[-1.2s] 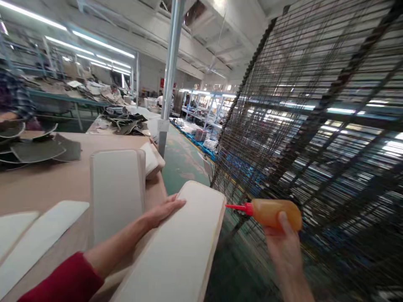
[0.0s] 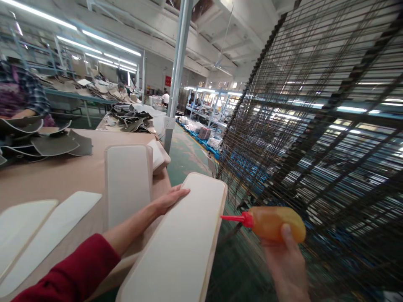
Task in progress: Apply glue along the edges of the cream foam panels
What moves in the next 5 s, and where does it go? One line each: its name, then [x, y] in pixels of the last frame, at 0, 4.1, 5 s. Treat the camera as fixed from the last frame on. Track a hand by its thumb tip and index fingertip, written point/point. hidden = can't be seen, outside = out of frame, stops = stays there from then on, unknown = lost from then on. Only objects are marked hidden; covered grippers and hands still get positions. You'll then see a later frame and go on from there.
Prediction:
cream foam panel with beige border: [179, 242] [222, 221] [219, 243]
left hand: [191, 191]/[192, 191] [216, 232]/[214, 227] [230, 221]/[236, 212]

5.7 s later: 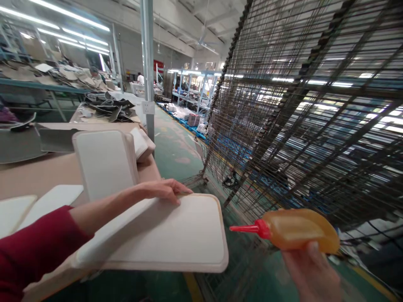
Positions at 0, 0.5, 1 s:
amber glue bottle with red nozzle: [296, 231] [275, 220] [273, 223]
cream foam panel with beige border: [161, 235] [155, 246] [151, 247]
left hand: [181, 207]/[196, 200] [170, 212]/[189, 205] [167, 211]/[187, 206]
right hand: [313, 238]/[304, 218] [287, 226]/[278, 205] [285, 231]/[272, 206]

